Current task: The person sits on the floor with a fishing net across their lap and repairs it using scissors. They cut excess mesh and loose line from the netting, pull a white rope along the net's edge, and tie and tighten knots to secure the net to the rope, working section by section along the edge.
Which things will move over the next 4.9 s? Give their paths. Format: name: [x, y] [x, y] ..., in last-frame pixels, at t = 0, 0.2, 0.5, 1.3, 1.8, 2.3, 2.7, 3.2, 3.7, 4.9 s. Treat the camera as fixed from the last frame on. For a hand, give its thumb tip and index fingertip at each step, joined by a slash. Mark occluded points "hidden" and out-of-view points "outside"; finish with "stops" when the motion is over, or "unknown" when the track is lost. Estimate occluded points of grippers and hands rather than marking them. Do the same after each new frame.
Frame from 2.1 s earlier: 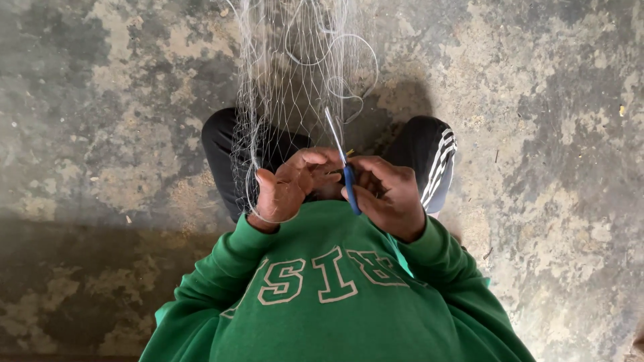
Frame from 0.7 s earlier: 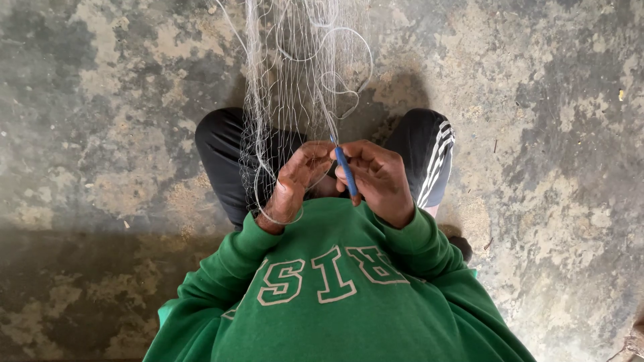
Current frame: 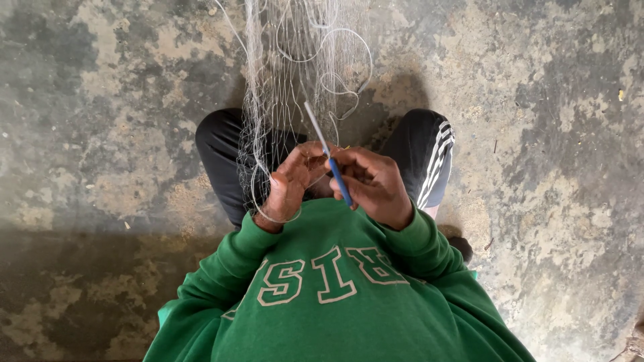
blue-handled scissors: [330, 158] [345, 168] [351, 160] [343, 146] [343, 148] [396, 157] [410, 159] [416, 148] [423, 144] [428, 128]
fishing net with white edge rope: [294, 88] [293, 90] [296, 89] [299, 90] [299, 91] [309, 95] [318, 101] [312, 100] stops
left hand: [266, 174]/[323, 151] [245, 163]/[320, 157] [243, 161]/[317, 160] [246, 164]/[315, 163] [247, 162]/[316, 162] [256, 147]/[324, 162] [265, 141]/[323, 155] [261, 141]/[271, 139] [242, 133]/[242, 131] [195, 135]/[202, 123]
right hand: [329, 181]/[328, 163] [346, 197]/[344, 164] [357, 186]/[352, 166] [351, 167]/[344, 153] [347, 171]/[342, 158] [403, 186]/[387, 154] [430, 179]/[380, 165] [438, 171]/[392, 155] [444, 166]/[402, 151] [444, 145]/[413, 131]

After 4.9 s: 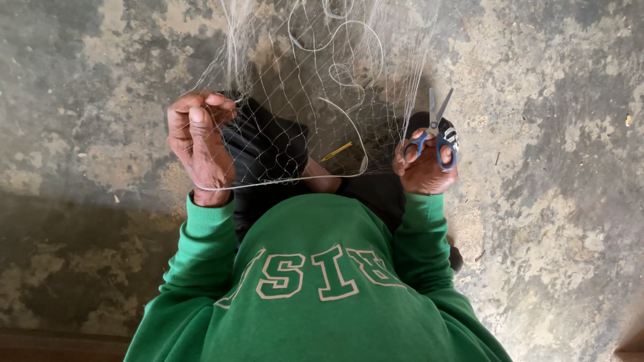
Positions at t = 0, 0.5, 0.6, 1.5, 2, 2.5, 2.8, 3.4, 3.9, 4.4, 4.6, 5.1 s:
blue-handled scissors: [433, 132] [435, 125] [445, 125] hidden hidden hidden hidden [472, 186] stops
fishing net with white edge rope: [317, 88] [300, 63] [303, 57] [339, 60] [331, 61] [348, 61] [319, 72] [312, 57] [311, 58] [324, 60] [328, 56] [310, 57]
left hand: [193, 113]/[201, 101] [315, 178]/[288, 138] [327, 179]/[306, 143] [368, 176]/[361, 170] [370, 172]/[375, 163] [386, 170]/[390, 162] [256, 136]/[256, 138] [293, 167]/[302, 153] [208, 147]/[222, 140] [175, 147]/[189, 139] [131, 143]/[141, 135] [129, 129]/[138, 133]
right hand: [447, 151]/[417, 135] [443, 138]/[418, 124] [444, 133]/[435, 125] [449, 174]/[455, 171] [463, 164]/[462, 161] [398, 154]/[388, 162] [398, 147]/[388, 147] [309, 156]/[298, 152] [381, 126]/[374, 119] [418, 123]/[421, 119] [454, 130]/[454, 125] [440, 144]/[440, 140]

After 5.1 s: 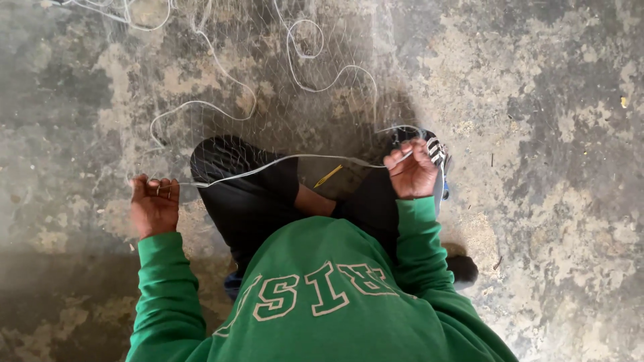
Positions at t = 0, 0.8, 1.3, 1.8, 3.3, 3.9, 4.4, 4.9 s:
fishing net with white edge rope: [282, 90] [285, 110] [286, 109] [296, 114] [314, 121] [316, 115] [248, 126] [280, 150]
left hand: [136, 178]/[144, 180] [269, 178]/[318, 193] [243, 187]/[257, 178] [240, 185]/[253, 172] [141, 195]/[153, 191] [152, 197]/[158, 198] [240, 206]/[248, 203] [283, 215]/[293, 218]
right hand: [416, 148]/[416, 145] [305, 190]/[300, 189] [365, 156]/[358, 154] [398, 144]/[389, 155] [487, 182]/[476, 182] [476, 178]/[473, 176] [513, 139]/[515, 139] [367, 167]/[332, 167]

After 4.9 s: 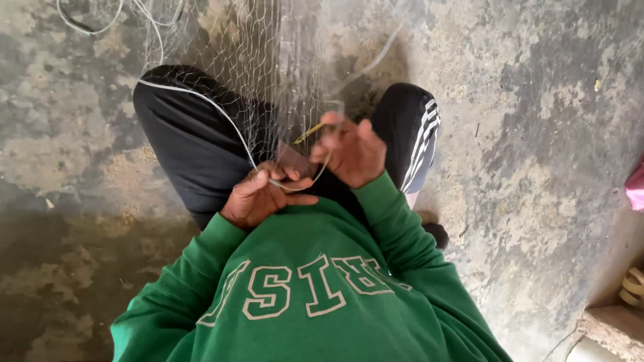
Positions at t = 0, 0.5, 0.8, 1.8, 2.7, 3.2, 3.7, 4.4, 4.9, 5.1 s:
fishing net with white edge rope: [264, 88] [318, 114] [333, 128] [318, 103] [314, 104] [319, 106] [321, 105] [315, 99] stops
left hand: [263, 174]/[277, 178] [254, 182]/[268, 188] [272, 197]/[286, 208] [237, 138]/[258, 138] [223, 149]/[251, 145] [224, 140]/[254, 138] [234, 140]/[259, 139] [264, 156]/[286, 153] [284, 152]/[301, 147] [283, 152]/[300, 147]
right hand: [369, 122]/[326, 118] [422, 190]/[417, 183] [436, 213]/[439, 203] [423, 179]/[425, 172] [427, 172]/[426, 167] stops

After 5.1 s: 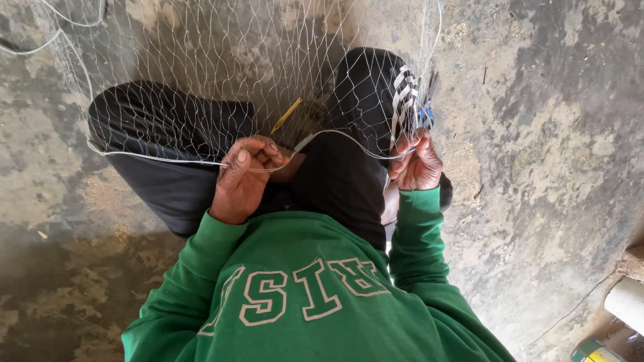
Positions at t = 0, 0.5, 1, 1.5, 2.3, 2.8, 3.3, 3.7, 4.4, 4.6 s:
fishing net with white edge rope: [268, 78] [268, 79] [275, 60] [293, 60] [285, 82] [283, 84] [273, 83] [347, 75] [362, 96] [362, 96]
left hand: [242, 155]/[262, 144] [241, 151]/[260, 143] [295, 137]/[297, 131] [316, 114]/[318, 101] [262, 155]/[282, 178] [259, 157]/[284, 175] [389, 134]/[377, 141] [397, 127]/[389, 133] [402, 147]/[397, 148] [403, 145]/[397, 146]
right hand: [424, 141]/[420, 141] [424, 141]/[420, 140] [424, 140]/[419, 137] [422, 142]/[415, 140] [421, 147]/[410, 150] [423, 148]/[413, 156] [405, 167]/[389, 175] [318, 210]/[337, 230] [286, 241]/[314, 253] [289, 241]/[315, 252]

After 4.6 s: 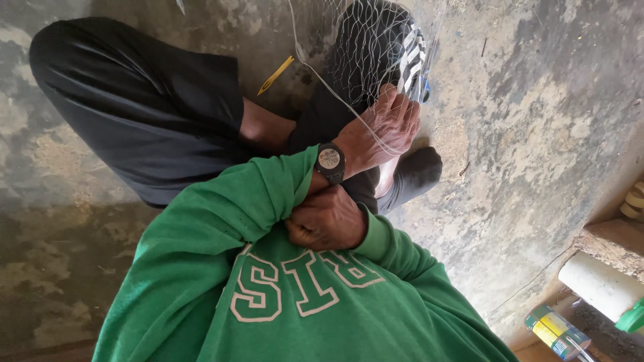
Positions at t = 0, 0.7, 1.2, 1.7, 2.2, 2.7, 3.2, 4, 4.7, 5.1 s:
fishing net with white edge rope: [367, 60] [327, 23] [292, 30] [278, 51] [216, 180] [235, 204] [280, 149] [253, 95] [228, 36] [230, 40]
left hand: [408, 118]/[400, 119] [331, 98]/[332, 125] [266, 144]/[272, 166] [217, 154]/[234, 174] [47, 285]/outside outside [95, 247]/[135, 247] [196, 274]/[226, 272] [228, 194]/[222, 159] [236, 167]/[230, 127]
right hand: [285, 217]/[311, 230] [381, 168]/[378, 169] [379, 107]/[354, 79] [500, 117]/[508, 102] [521, 220]/[528, 218] [477, 240]/[480, 231] [502, 232]/[500, 230] [485, 138]/[487, 136] [484, 104]/[489, 95] [491, 101]/[481, 95]

